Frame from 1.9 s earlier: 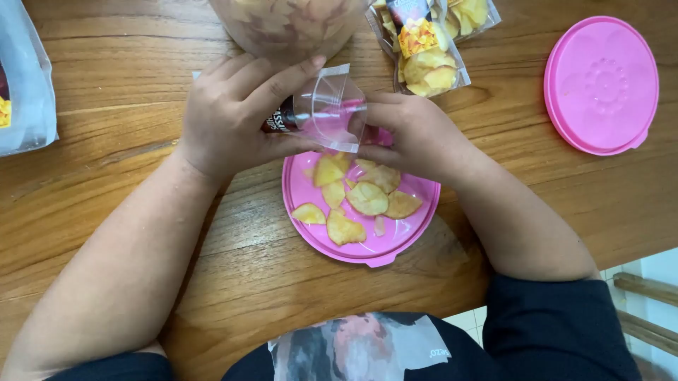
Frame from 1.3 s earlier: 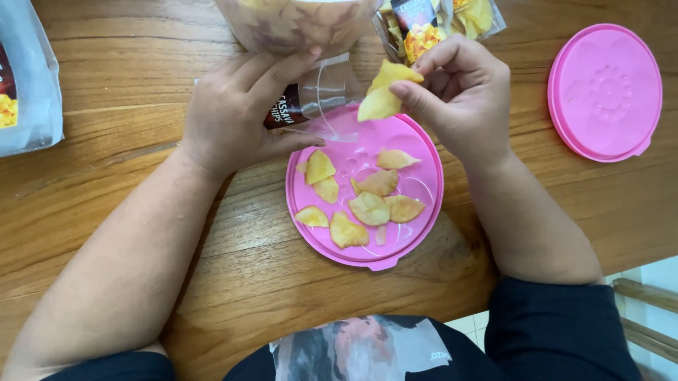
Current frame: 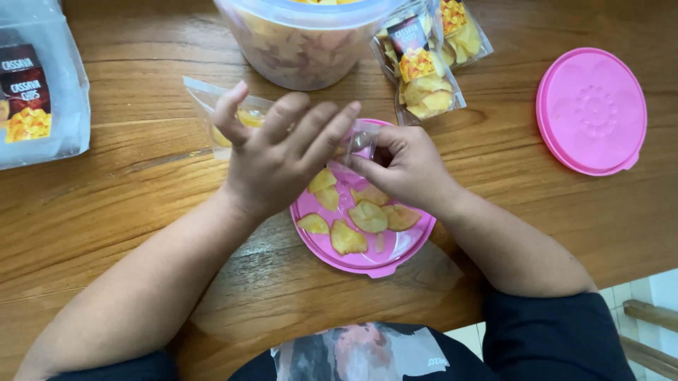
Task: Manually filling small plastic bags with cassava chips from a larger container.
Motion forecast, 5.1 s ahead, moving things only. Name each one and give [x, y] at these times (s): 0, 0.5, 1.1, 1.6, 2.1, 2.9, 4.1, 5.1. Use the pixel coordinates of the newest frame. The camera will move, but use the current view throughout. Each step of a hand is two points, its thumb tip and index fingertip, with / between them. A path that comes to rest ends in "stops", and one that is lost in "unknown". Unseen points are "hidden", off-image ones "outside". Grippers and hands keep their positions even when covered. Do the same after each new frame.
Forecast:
clear cassava chips bag: [278, 129] [286, 117] [300, 123] [320, 165] [330, 195] [250, 86] [286, 115] [294, 147]
small oval cassava chip: [328, 198] [328, 198] [328, 198] [328, 198] [328, 198] [328, 198] [328, 198] [318, 170]
folded triangular yellow cassava chip: [322, 181] hidden hidden hidden hidden hidden [336, 167] [347, 158]
left hand: [338, 120]/[355, 106] [354, 131]/[368, 124] [344, 147]/[340, 105] [353, 214]/[345, 133] [367, 248]/[368, 192] [304, 122]/[224, 26] [335, 133]/[299, 72] [326, 174]/[322, 112]
right hand: [341, 161]/[342, 157] [350, 181]/[325, 161] [385, 148]/[361, 150] [376, 190]/[366, 178] [342, 186]/[361, 193] [327, 202]/[308, 178] [328, 208]/[335, 181] [330, 170]/[316, 167]

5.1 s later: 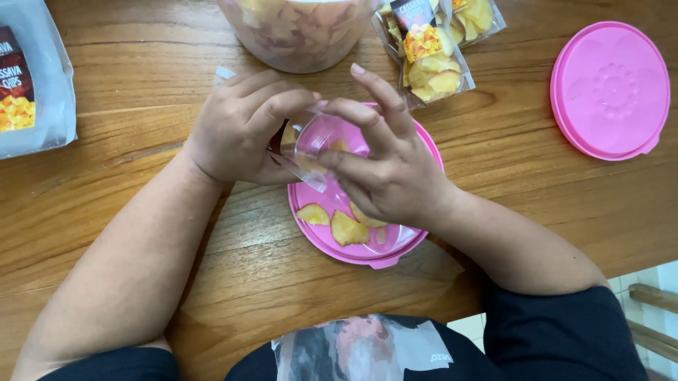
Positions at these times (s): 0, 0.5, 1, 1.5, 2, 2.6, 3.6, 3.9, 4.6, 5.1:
clear cassava chips bag: [288, 138] [298, 125] [266, 95] [252, 112] [245, 112] stops
folded triangular yellow cassava chip: [339, 146] [339, 146] [337, 150] [345, 110] [331, 115] [333, 124] [334, 138] hidden hidden hidden
left hand: [323, 165]/[316, 99] [341, 156]/[312, 57] [322, 121]/[276, 33] [334, 141]/[318, 84] [330, 137]/[320, 139] [318, 139]/[321, 138] [332, 148]/[316, 157] [335, 154]/[321, 160] [337, 159]/[321, 165] [339, 161]/[324, 167]
right hand: [326, 161]/[312, 158] [362, 184]/[328, 130] [333, 150]/[332, 141] [359, 111]/[363, 89] [334, 132]/[341, 108] [331, 136]/[337, 113] [337, 146]/[329, 114] [335, 151]/[324, 115] [336, 156]/[326, 124] [335, 157]/[323, 126]

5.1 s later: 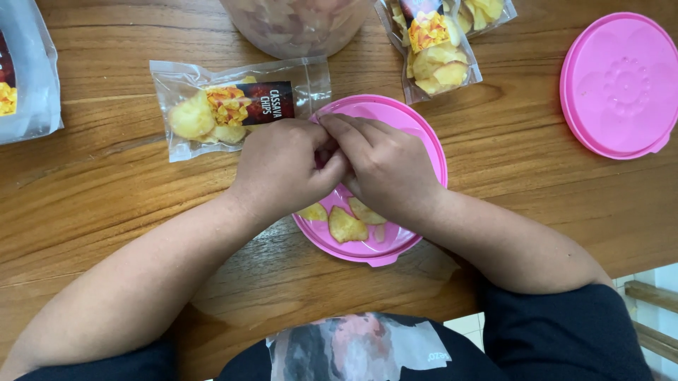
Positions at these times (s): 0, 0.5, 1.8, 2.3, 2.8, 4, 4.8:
clear cassava chips bag: [242, 106] [242, 106] [242, 106] [242, 106] [242, 106] [256, 106] [294, 141]
folded triangular yellow cassava chip: hidden hidden hidden [342, 132] [344, 127] [349, 107] [340, 121]
left hand: [339, 155]/[324, 161] [338, 153]/[324, 159] [335, 151]/[321, 161] [338, 155]/[325, 165] [338, 141]/[328, 150] [344, 137]/[303, 66] [385, 171]/[346, 85]
right hand: [335, 151]/[323, 118] [335, 147]/[323, 119] [345, 146]/[326, 118] [357, 135]/[342, 120] [352, 138]/[340, 117] [347, 113]/[373, 99] [342, 131]/[372, 126]

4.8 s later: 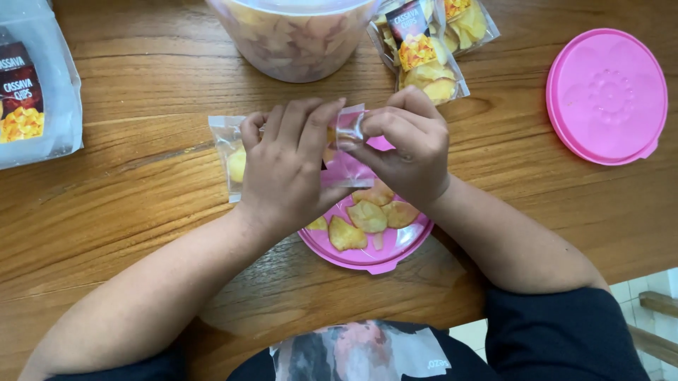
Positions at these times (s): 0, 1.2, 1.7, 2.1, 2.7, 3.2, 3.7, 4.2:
clear cassava chips bag: [291, 153] [274, 120] [274, 124] [277, 123] [300, 175] [292, 183] [294, 203] [289, 198]
pale pointed cassava chip: hidden [366, 121] [343, 110] [321, 118] [329, 126] [320, 143] hidden hidden
left hand: [377, 181]/[338, 103] [344, 167]/[317, 74] [349, 165]/[314, 72] [350, 165]/[320, 76] [304, 166]/[320, 157] [291, 140]/[309, 142] [311, 150]/[325, 175] [308, 149]/[321, 169]
right hand: [335, 144]/[363, 139] [378, 137]/[377, 126] [352, 120]/[364, 111] [342, 120]/[344, 135] [354, 113]/[355, 133] [347, 131]/[355, 129] [334, 157]/[338, 149] [325, 179]/[318, 166]

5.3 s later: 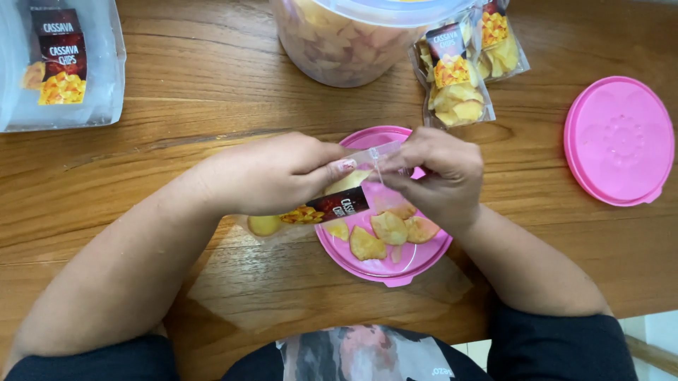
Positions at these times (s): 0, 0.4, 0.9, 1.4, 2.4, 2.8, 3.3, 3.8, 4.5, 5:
clear cassava chips bag: [323, 201] [328, 202] [327, 202] [328, 201] [333, 213] [333, 199] [330, 208] [319, 165] [313, 146] [320, 150]
small yellow wedge-shaped cassava chip: [337, 229] [337, 229] [337, 229] [337, 229] [337, 229] [337, 229] [337, 229] [337, 229] [337, 229] [363, 221]
left hand: [345, 165]/[332, 190] [349, 160]/[347, 185] [352, 162]/[347, 185] [354, 152]/[345, 182] [372, 177]/[379, 190] [363, 152]/[344, 181] [367, 164]/[367, 184] [334, 117]/[371, 127] [313, 101]/[354, 108] [322, 112]/[361, 116]
right hand: [368, 169]/[381, 170] [377, 165]/[392, 162] [374, 175]/[357, 181] [398, 182]/[366, 182] [393, 229]/[397, 234] [412, 205]/[369, 179] [381, 236]/[343, 224] [432, 165]/[416, 149] [330, 225]/[325, 208] [356, 233]/[353, 217]

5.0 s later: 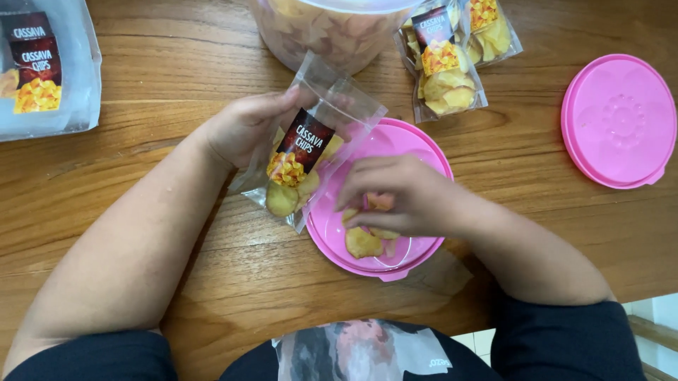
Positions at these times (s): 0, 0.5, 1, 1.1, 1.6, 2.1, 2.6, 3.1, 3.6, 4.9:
clear cassava chips bag: [303, 144] [304, 173] [306, 181] [306, 181] [306, 176] [299, 176] [300, 179] [309, 150] stops
small yellow wedge-shaped cassava chip: [351, 216] [373, 134] [333, 192] [327, 195] [322, 191] [297, 202] [291, 208] hidden hidden hidden
cluster of overlapping cassava chips: [382, 212] [382, 212] [382, 212] [382, 212] [382, 212] [382, 212] [382, 212] [382, 212] [393, 210] [398, 166]
left hand: [302, 105]/[345, 107] [325, 105]/[383, 135] [338, 126]/[357, 154] [335, 125]/[354, 153] [330, 117]/[354, 145] [328, 125]/[354, 132] [333, 125]/[359, 97] [311, 91]/[357, 88] [294, 68]/[353, 97] [293, 68]/[354, 99]
right hand: [344, 228]/[339, 212] [371, 136]/[376, 113] [366, 172]/[350, 183] [361, 180]/[347, 184] [361, 173]/[344, 172] [338, 209]/[326, 194] [345, 216]/[322, 195] [414, 111]/[416, 104] [399, 221]/[398, 194] [404, 179]/[383, 154]

